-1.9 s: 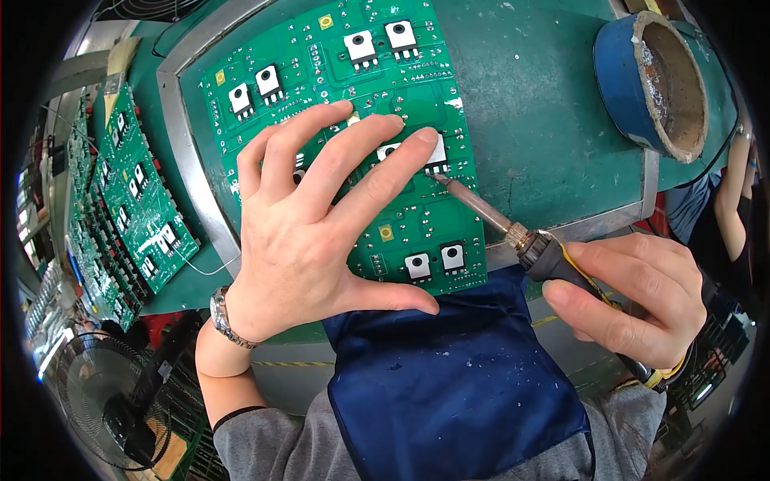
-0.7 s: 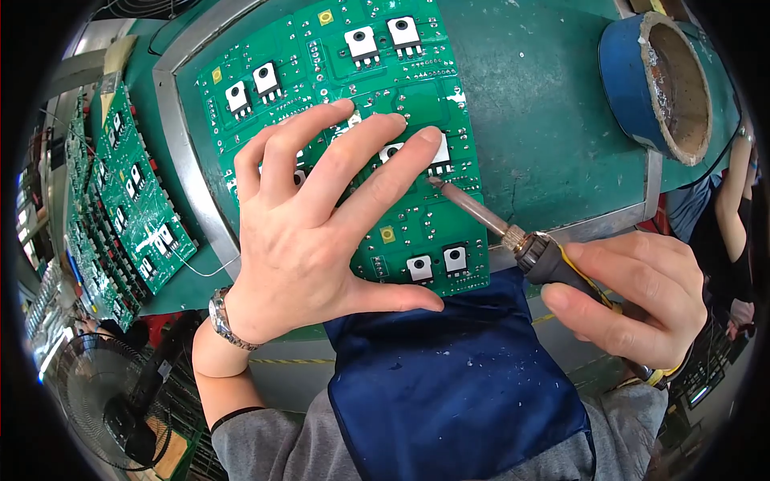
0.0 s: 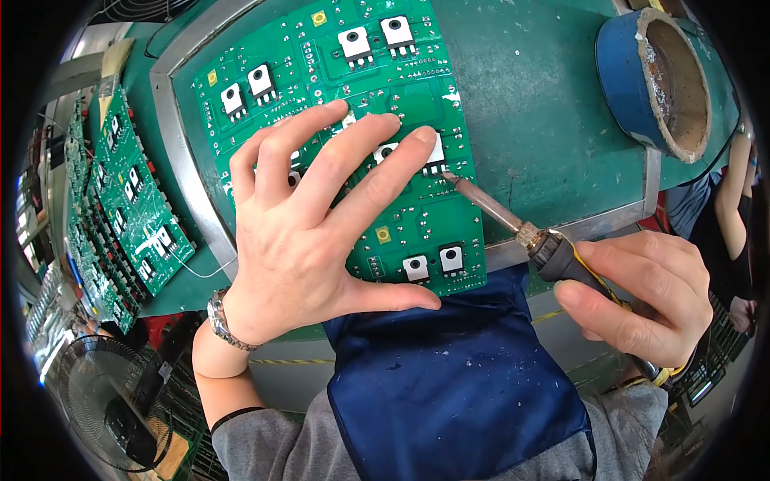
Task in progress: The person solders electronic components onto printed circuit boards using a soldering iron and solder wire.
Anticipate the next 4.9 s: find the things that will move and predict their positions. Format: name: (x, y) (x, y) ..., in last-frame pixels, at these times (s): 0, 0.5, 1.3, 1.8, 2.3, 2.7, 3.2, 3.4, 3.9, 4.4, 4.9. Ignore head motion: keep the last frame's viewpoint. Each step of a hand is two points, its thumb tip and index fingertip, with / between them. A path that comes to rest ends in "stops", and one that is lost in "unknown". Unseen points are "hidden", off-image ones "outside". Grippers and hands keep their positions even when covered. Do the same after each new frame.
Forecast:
soldering iron with black handle: (550, 254) (688, 221) (711, 199) (629, 219) (529, 158) (664, 286) (651, 319) (651, 319) (635, 329) (633, 336) (652, 249)
green circuit board panel: (345, 149) (345, 149) (345, 149) (345, 149) (332, 155) (352, 156) (356, 167) (357, 165) (367, 185) (374, 187) (388, 179)
right hand: (573, 330)/(571, 292) (664, 279)/(697, 235) (715, 238)/(715, 205) (618, 290)/(622, 217) (482, 224)/(531, 169) (440, 394)/(641, 344) (433, 402)/(620, 389) (431, 396)/(613, 398) (430, 403)/(596, 407) (431, 409)/(605, 409) (517, 368)/(646, 263)

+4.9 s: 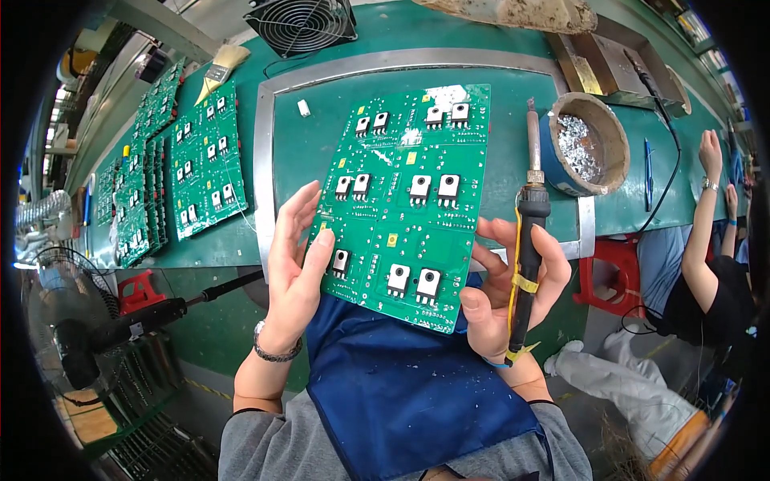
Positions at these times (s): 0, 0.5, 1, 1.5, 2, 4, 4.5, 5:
soldering iron with black handle: (532, 210) (532, 199) (534, 195) (534, 214) (554, 260) (508, 273) (585, 240) (605, 218)
green circuit board panel: (391, 192) (394, 197) (402, 201) stops
thin silver solder wire: (233, 190) (233, 190) (233, 190) (233, 190) (238, 185) (326, 177) (242, 209) (229, 200)
left hand: (330, 235)/(314, 187) (336, 260)/(314, 201) (331, 281)/(302, 216) (300, 257)/(295, 220) (265, 239)/(270, 225) (416, 241)/(434, 217) (317, 237)/(324, 218) (313, 245)/(301, 204)
right hand: (453, 301)/(536, 226) (479, 278)/(540, 213) (517, 251)/(543, 199) (506, 260)/(534, 225) (568, 286)/(579, 265) (526, 317)/(514, 288) (583, 273)/(587, 239) (614, 230)/(622, 212)

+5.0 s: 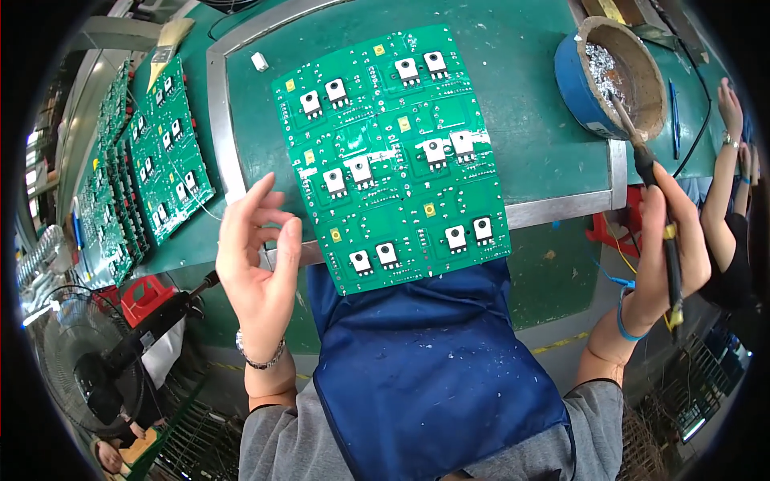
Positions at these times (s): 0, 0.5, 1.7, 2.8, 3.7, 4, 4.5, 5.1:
soldering iron with black handle: (646, 171) (527, 147) (562, 152) (569, 151) (479, 140) (503, 136) (505, 138) (513, 142)
green circuit board panel: (397, 161) (399, 162) (415, 160) (415, 168) (294, 199) (83, 233) (99, 103) (109, 105)
left hand: (292, 224)/(267, 178) (327, 221)/(300, 172) (329, 229)/(298, 168) (316, 258)/(306, 178) (205, 322)/(197, 231) (88, 315)/(79, 278) (94, 109)/(92, 111) (45, 195)/(53, 192)
right hand: (657, 187)/(666, 167) (499, 191)/(522, 153) (529, 199)/(562, 162) (532, 201)/(573, 163) (479, 207)/(497, 143) (510, 190)/(509, 132) (519, 180)/(512, 138) (528, 188)/(520, 144)

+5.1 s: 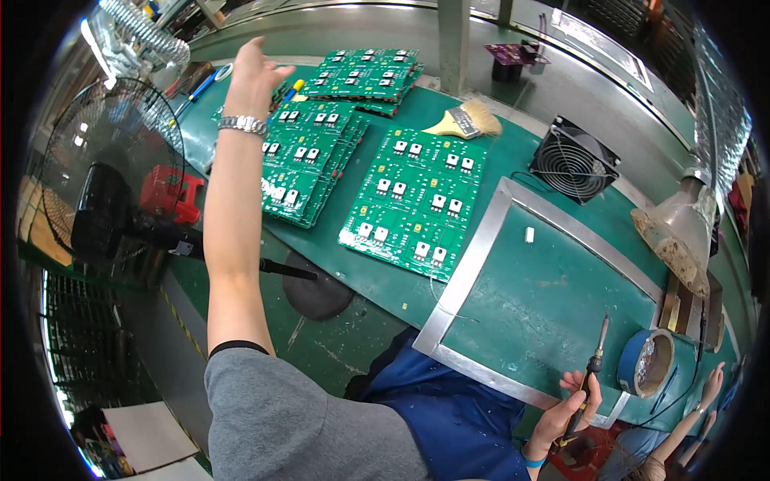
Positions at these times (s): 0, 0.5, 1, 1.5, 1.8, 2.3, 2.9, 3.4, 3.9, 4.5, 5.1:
soldering iron with black handle: (592, 370) (592, 368) (588, 366) (630, 396) (628, 399) (623, 387) (621, 376) (622, 368) (621, 363) (621, 363) (627, 370)
green circuit board panel: (226, 111) (250, 103) (249, 93) (257, 84) (531, 337) (571, 340) (565, 325) (568, 324) (570, 323) (575, 325) (580, 330)
left hand: (265, 40)/(262, 48) (228, 115)/(232, 111) (218, 95)/(223, 91) (180, 141)/(176, 107) (435, 321)/(454, 286) (527, 342)/(532, 313) (518, 317)/(531, 301) (530, 330)/(536, 304) (542, 356)/(532, 305) (546, 362)/(536, 306) (544, 351)/(541, 308)
right hand: (586, 393)/(593, 372) (586, 391)/(593, 370) (580, 390)/(588, 370) (618, 414)/(635, 400) (625, 418)/(635, 402) (595, 415)/(620, 392) (571, 397)/(620, 380) (585, 390)/(624, 371) (591, 385)/(625, 365) (594, 385)/(626, 364) (595, 388)/(630, 370)

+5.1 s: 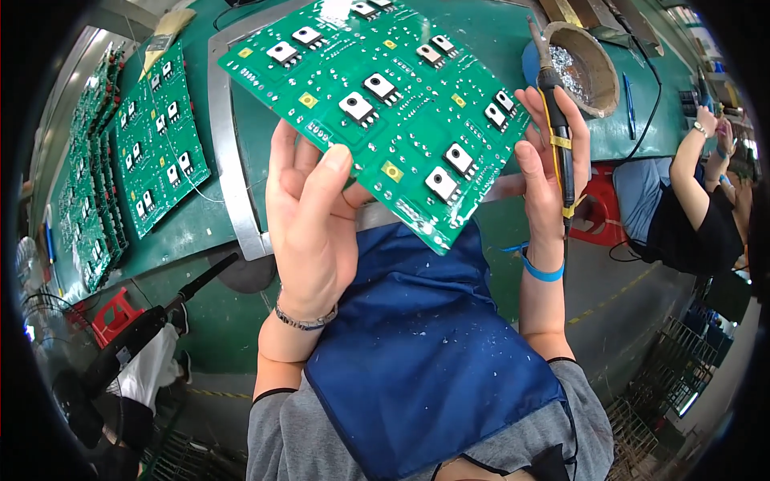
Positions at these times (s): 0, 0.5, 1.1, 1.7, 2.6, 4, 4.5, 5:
soldering iron with black handle: (551, 93) (535, 103) (540, 137) (621, 178) (607, 146) (492, 244) (484, 249) (485, 249)
green circuit board panel: (409, 82) (381, 124) (385, 120) (394, 92) stops
thin silver solder wire: (180, 167) (180, 167) (180, 167) (180, 167) hidden (256, 191) (255, 201) (269, 195)
left hand: (336, 149)/(313, 102) (353, 213)/(285, 161) (399, 246)/(409, 238) (421, 226)/(418, 214) (243, 194)/(239, 179) (376, 244)/(384, 215) stops
right hand: (520, 143)/(557, 92) (498, 145)/(538, 102) (508, 152)/(540, 109) (610, 159)/(610, 134) (626, 169)/(624, 150) (529, 259)/(520, 239) (513, 271)/(511, 245) (512, 272)/(510, 245)

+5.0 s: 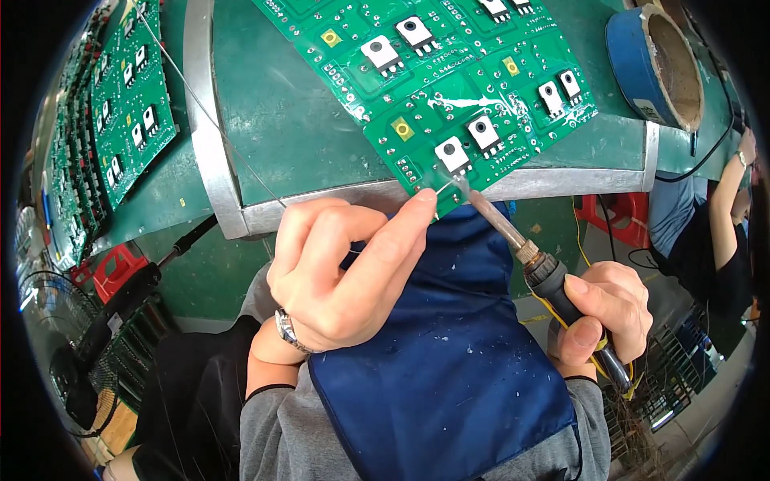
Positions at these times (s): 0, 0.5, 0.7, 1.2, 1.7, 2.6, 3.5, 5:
soldering iron with black handle: (545, 274) (544, 275) (546, 278) (555, 272) (551, 270) (551, 270) (556, 267) (699, 178)
thin silver solder wire: (247, 162) (250, 157) (254, 155) (271, 153) (270, 153) (272, 151) (291, 145) (246, 138)
left hand: (392, 226)/(422, 200) (385, 221)/(400, 199) (387, 223)/(401, 203) (397, 227)/(415, 210) (389, 229)/(420, 200) (394, 229)/(406, 205) (398, 221)/(435, 195) (352, 211)/(356, 189)
right hand: (571, 313)/(579, 279) (570, 315)/(579, 280) (574, 322)/(581, 284) (593, 319)/(590, 277) (579, 314)/(585, 276) (581, 314)/(586, 275) (592, 313)/(593, 271) (718, 210)/(716, 190)

